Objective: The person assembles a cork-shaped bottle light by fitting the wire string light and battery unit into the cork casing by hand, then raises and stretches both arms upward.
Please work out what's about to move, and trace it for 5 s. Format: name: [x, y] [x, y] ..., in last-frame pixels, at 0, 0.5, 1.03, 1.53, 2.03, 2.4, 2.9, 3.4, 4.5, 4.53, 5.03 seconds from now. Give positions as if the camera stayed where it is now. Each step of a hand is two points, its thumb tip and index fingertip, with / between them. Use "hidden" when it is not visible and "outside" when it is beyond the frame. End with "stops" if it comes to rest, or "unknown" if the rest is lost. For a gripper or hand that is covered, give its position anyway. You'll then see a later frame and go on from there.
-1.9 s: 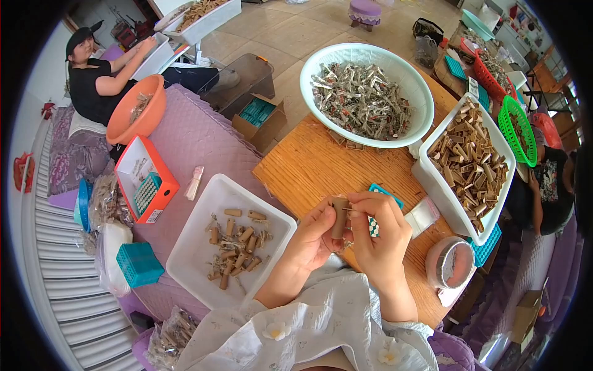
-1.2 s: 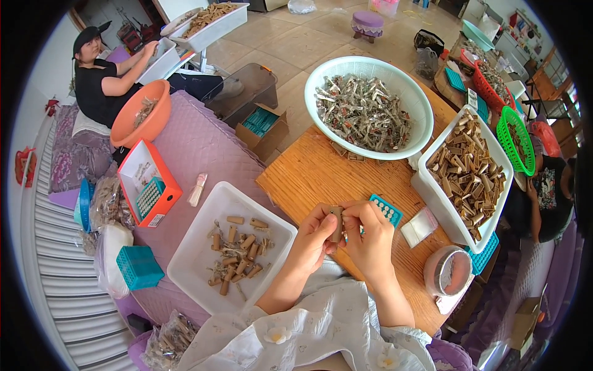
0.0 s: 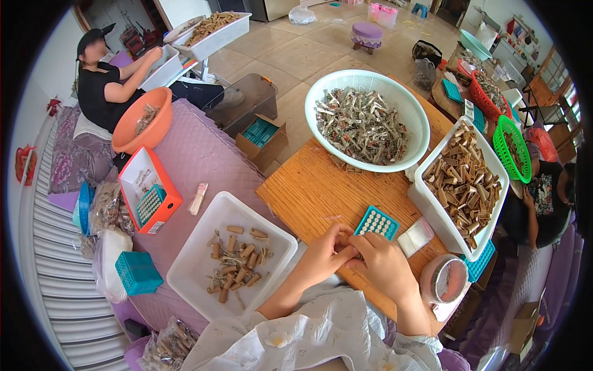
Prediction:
tan cork-shaped casing: [346, 242] [370, 234] [345, 245] [344, 244] [340, 238] [344, 238] [345, 235] [347, 235] [342, 252] [343, 252] [354, 253]
wire string light with battery unit: [347, 235] [346, 222] [335, 216] [343, 225] [339, 217] [348, 220] [351, 217] [351, 217] [326, 218] [327, 218] [339, 230]
left hand: [355, 247]/[352, 234] [352, 249]/[344, 252] [353, 252]/[358, 219] [358, 245]/[357, 236] [359, 241]/[357, 226] [363, 241]/[361, 234] [364, 236]/[361, 232] [365, 235]/[364, 231] [339, 216]/[337, 203] [341, 220]/[338, 203] [328, 222]/[337, 218]
right hand: [353, 264]/[355, 243] [374, 235]/[367, 233] [350, 246]/[340, 243] [345, 243]/[340, 236] [345, 241]/[336, 235] [351, 241]/[344, 239] [353, 239]/[347, 237] [355, 238]/[346, 236] [350, 242]/[339, 241] [350, 243]/[340, 240] [360, 245]/[356, 226]

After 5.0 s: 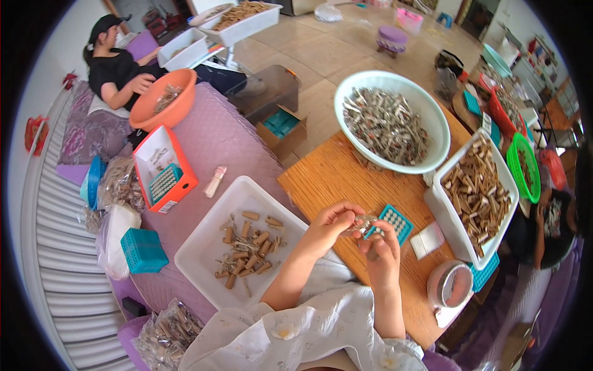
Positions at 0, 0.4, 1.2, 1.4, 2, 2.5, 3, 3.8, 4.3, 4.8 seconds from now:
tan cork-shaped casing: [373, 249] [376, 248] [379, 258] [379, 260] [382, 264] [386, 264] [383, 263] [379, 264] [392, 254] [391, 254]
wire string light with battery unit: [361, 224] [369, 226] [374, 230] [372, 233] [376, 243] [382, 242] [376, 244] [369, 243] [370, 251] [382, 244]
left hand: [352, 215]/[361, 213] [362, 225]/[365, 216] [362, 224]/[362, 215] [362, 226]/[362, 217] [361, 235]/[364, 226] [368, 242]/[369, 226] [372, 255]/[368, 220] [359, 236]/[366, 218] [346, 250]/[351, 255] [369, 250]/[375, 245]
right hand: [381, 240]/[378, 223] [369, 242]/[372, 230] [387, 240]/[380, 236] [385, 252]/[380, 244] [401, 255]/[386, 240] [399, 254]/[391, 238] [401, 254]/[394, 233] [384, 254]/[387, 231] [384, 249]/[384, 234] [390, 248]/[401, 229]

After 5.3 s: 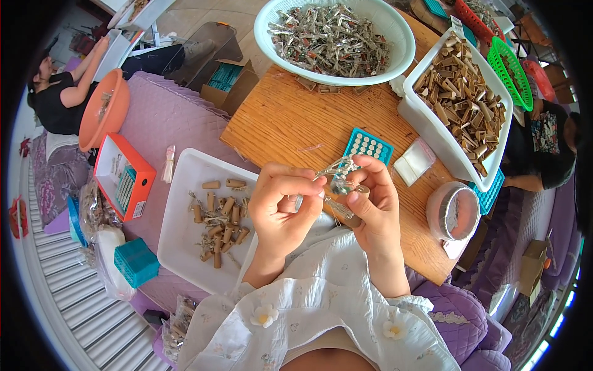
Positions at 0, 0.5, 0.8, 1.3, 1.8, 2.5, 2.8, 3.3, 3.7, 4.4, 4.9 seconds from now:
tan cork-shaped casing: [359, 195] [373, 178] [380, 173] [371, 175] [354, 189] [360, 180] [364, 184] [371, 187] [372, 190] [368, 197] [362, 202]
wire string light with battery unit: [339, 181] [344, 171] [351, 176] [331, 189] [313, 166] [326, 167] [329, 162] [334, 193] [338, 194] [336, 198] [334, 188]
left hand: [321, 192]/[318, 186] [324, 192]/[312, 166] [331, 194]/[322, 161] [346, 185]/[344, 165] [330, 177]/[332, 173] [328, 169]/[330, 167] [326, 168]/[323, 169] [341, 183]/[338, 180] [339, 185]/[335, 184] [329, 186]/[331, 183] [326, 184]/[327, 168]
right hand: [348, 195]/[357, 162] [375, 182]/[381, 160] [390, 171]/[387, 154] [381, 173]/[374, 158] [330, 200]/[341, 172] [340, 184]/[350, 167] [350, 196]/[355, 176] [349, 194]/[361, 180] [354, 199]/[363, 183] [353, 211]/[360, 191] [342, 202]/[353, 194]

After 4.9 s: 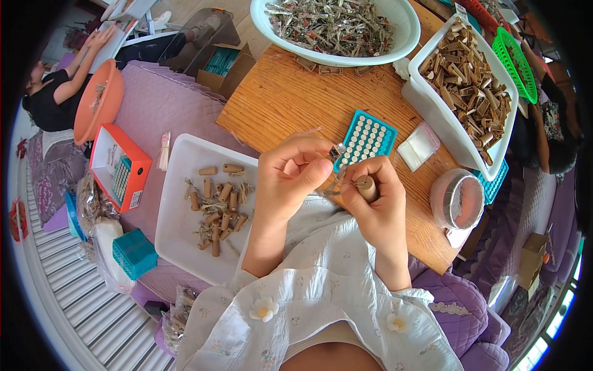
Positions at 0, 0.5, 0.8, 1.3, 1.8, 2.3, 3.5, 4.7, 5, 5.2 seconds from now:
tan cork-shaped casing: [367, 187] [370, 182] [368, 181] [364, 171] [375, 177] [375, 180] [383, 171] [359, 144] [336, 151] [333, 164]
wire string light with battery unit: [336, 172] [332, 168] [326, 149] [339, 149] [355, 169] [358, 165] [338, 181] [336, 184] [327, 182] [326, 184]
left hand: [328, 167]/[329, 150] [315, 154]/[319, 145] [308, 142]/[308, 134] [328, 148]/[328, 140] [350, 176]/[349, 149] [352, 183]/[350, 150] [338, 164]/[332, 151] [328, 170]/[331, 160] [316, 163]/[318, 152] [318, 163]/[323, 154]
right hand: [345, 187]/[357, 178] [353, 180]/[362, 171] [352, 185]/[360, 168] [345, 177]/[355, 153] [355, 185]/[359, 174] [354, 182]/[361, 173] [378, 184]/[389, 158] [357, 149]/[358, 130] [340, 150]/[326, 140] [347, 152]/[324, 145]

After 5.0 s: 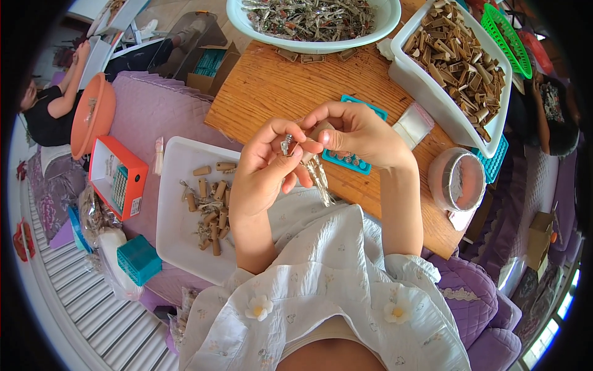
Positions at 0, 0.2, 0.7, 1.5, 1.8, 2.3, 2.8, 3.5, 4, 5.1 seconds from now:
tan cork-shaped casing: [318, 137] [316, 150] [312, 167] [336, 164] [345, 146] [336, 150] [334, 155] [298, 138] [300, 144] [324, 161]
wire string light with battery unit: [310, 169] [309, 171] [305, 142] [329, 133] [352, 154] [344, 133] [339, 131] [341, 159] [352, 177] [361, 177]
left hand: [297, 151]/[298, 139] [299, 151]/[304, 141] [309, 138]/[308, 130] [337, 142]/[320, 132] [349, 165]/[330, 123] [339, 167]/[341, 131] [339, 169]/[335, 138] [305, 152]/[294, 116] [303, 158]/[291, 118] [338, 180]/[320, 140]
right hand: [320, 135]/[308, 127] [327, 136]/[306, 132] [320, 143]/[316, 137] [341, 129]/[340, 134] [355, 123]/[356, 128] [352, 128]/[350, 134] [351, 141]/[352, 143] [371, 134]/[365, 139] [374, 150]/[372, 151] [365, 143]/[364, 144]

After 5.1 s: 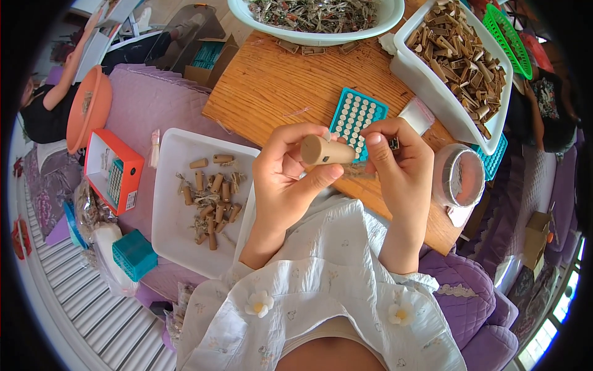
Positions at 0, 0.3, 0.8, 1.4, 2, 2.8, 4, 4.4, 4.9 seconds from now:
tan cork-shaped casing: [327, 151] [328, 153] [361, 163] [350, 166] [327, 138] [401, 125] [398, 157] [391, 157] [373, 158]
wire string light with battery unit: [363, 169] [362, 167] [401, 142] [385, 149] [341, 169] [347, 145] [367, 189] [360, 183] [335, 183]
left hand: [341, 172]/[323, 130] [341, 171]/[319, 130] [361, 178]/[358, 146] [360, 182]/[350, 162] [338, 147]/[321, 133] [319, 135]/[333, 130] [350, 163]/[355, 158] [352, 153]/[355, 150] [341, 145]/[349, 143]
right hand: [369, 134]/[367, 136] [374, 136]/[371, 135] [381, 131]/[374, 128] [370, 148]/[371, 128] [345, 170]/[344, 152] [427, 126]/[410, 115] [435, 154]/[409, 140] [428, 154]/[398, 145] [405, 160]/[385, 146]

